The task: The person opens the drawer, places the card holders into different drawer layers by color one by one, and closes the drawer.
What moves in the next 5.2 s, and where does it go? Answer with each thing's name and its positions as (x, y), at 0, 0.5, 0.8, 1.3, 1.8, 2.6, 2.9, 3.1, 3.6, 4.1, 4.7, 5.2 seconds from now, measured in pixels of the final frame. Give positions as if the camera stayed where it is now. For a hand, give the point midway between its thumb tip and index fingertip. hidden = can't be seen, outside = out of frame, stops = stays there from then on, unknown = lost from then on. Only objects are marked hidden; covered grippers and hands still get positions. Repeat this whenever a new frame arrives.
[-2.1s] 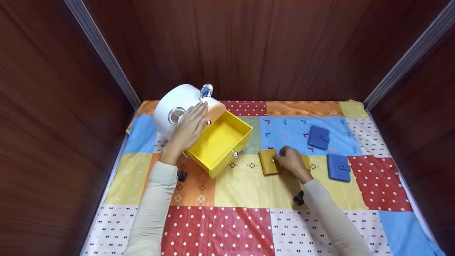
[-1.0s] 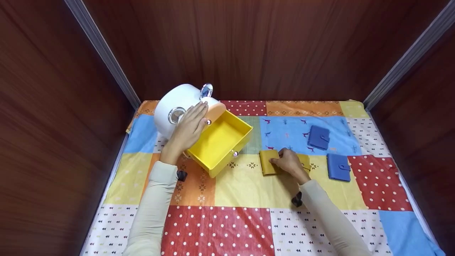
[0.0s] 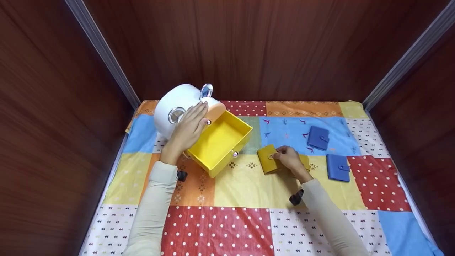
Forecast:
yellow card holder: (269, 159) (270, 156) (270, 152) (270, 146) (271, 141) (270, 134) (270, 131) (268, 129) (265, 126) (261, 123) (251, 122) (243, 125)
right hand: (278, 151) (279, 149) (280, 145) (280, 140) (280, 135) (280, 126) (279, 124) (279, 121) (276, 119) (271, 115) (261, 115) (252, 117)

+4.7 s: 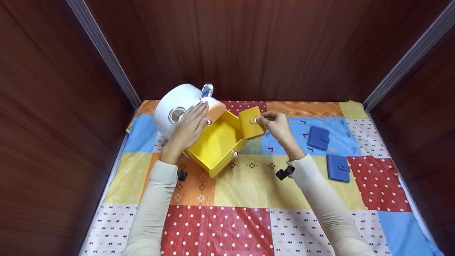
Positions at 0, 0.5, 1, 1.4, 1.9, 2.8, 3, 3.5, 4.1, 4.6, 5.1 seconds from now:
yellow card holder: (252, 122) (243, 125) (235, 129) (229, 131) (223, 135) (217, 144) stops
right hand: (261, 115) (252, 117) (244, 121) (238, 125) (231, 128) (232, 130) (233, 128) (243, 126) (259, 125) (273, 126) (286, 128)

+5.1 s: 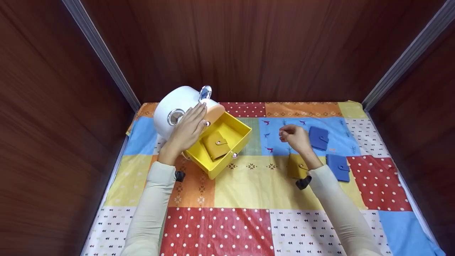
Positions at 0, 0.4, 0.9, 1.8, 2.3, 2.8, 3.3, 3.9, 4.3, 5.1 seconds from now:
right hand: (284, 129) (289, 131) (295, 136) (301, 143) (303, 148) (305, 152) (307, 157) stops

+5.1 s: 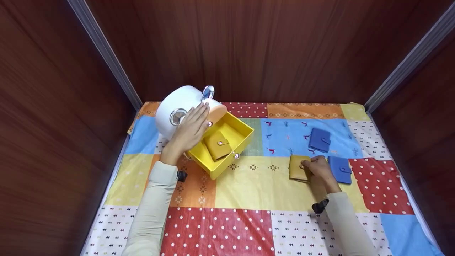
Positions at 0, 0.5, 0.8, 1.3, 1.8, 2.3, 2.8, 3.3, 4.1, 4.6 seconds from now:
yellow card holder: (299, 168) (298, 166) (297, 166) (297, 165) (297, 161) (297, 155) (295, 150) (294, 144) (285, 136) (278, 131)
right hand: (310, 160) (310, 158) (309, 159) (309, 159) (308, 153) (308, 147) (306, 142) (304, 136) (297, 128) (291, 124)

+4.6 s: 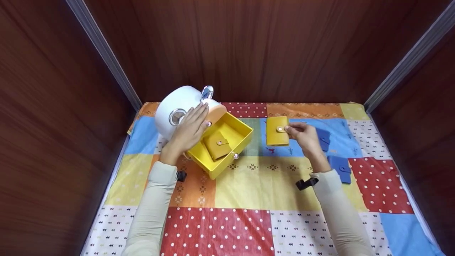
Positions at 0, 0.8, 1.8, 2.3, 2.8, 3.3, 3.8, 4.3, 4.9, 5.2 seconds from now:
yellow card holder: (277, 131) (267, 127) (254, 124) (244, 125) (237, 128) (231, 131) (226, 133) stops
right hand: (290, 124) (280, 119) (266, 117) (255, 117) (248, 119) (241, 121) (236, 125) (233, 126) (238, 125) (240, 124)

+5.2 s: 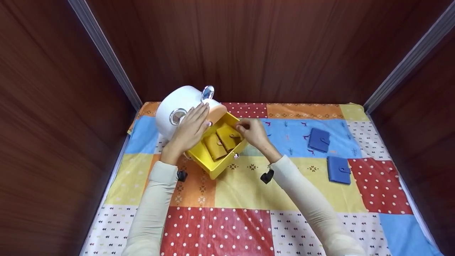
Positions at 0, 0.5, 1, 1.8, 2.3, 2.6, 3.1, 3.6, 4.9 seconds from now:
yellow drawer: (220, 145) (220, 145) (220, 145) (220, 145) (220, 145) (220, 144) (220, 144) (218, 142) (211, 139)
right hand: (240, 124) (242, 125) (249, 130) (246, 149) (238, 157) (238, 157) (238, 157) (236, 153) (224, 145)

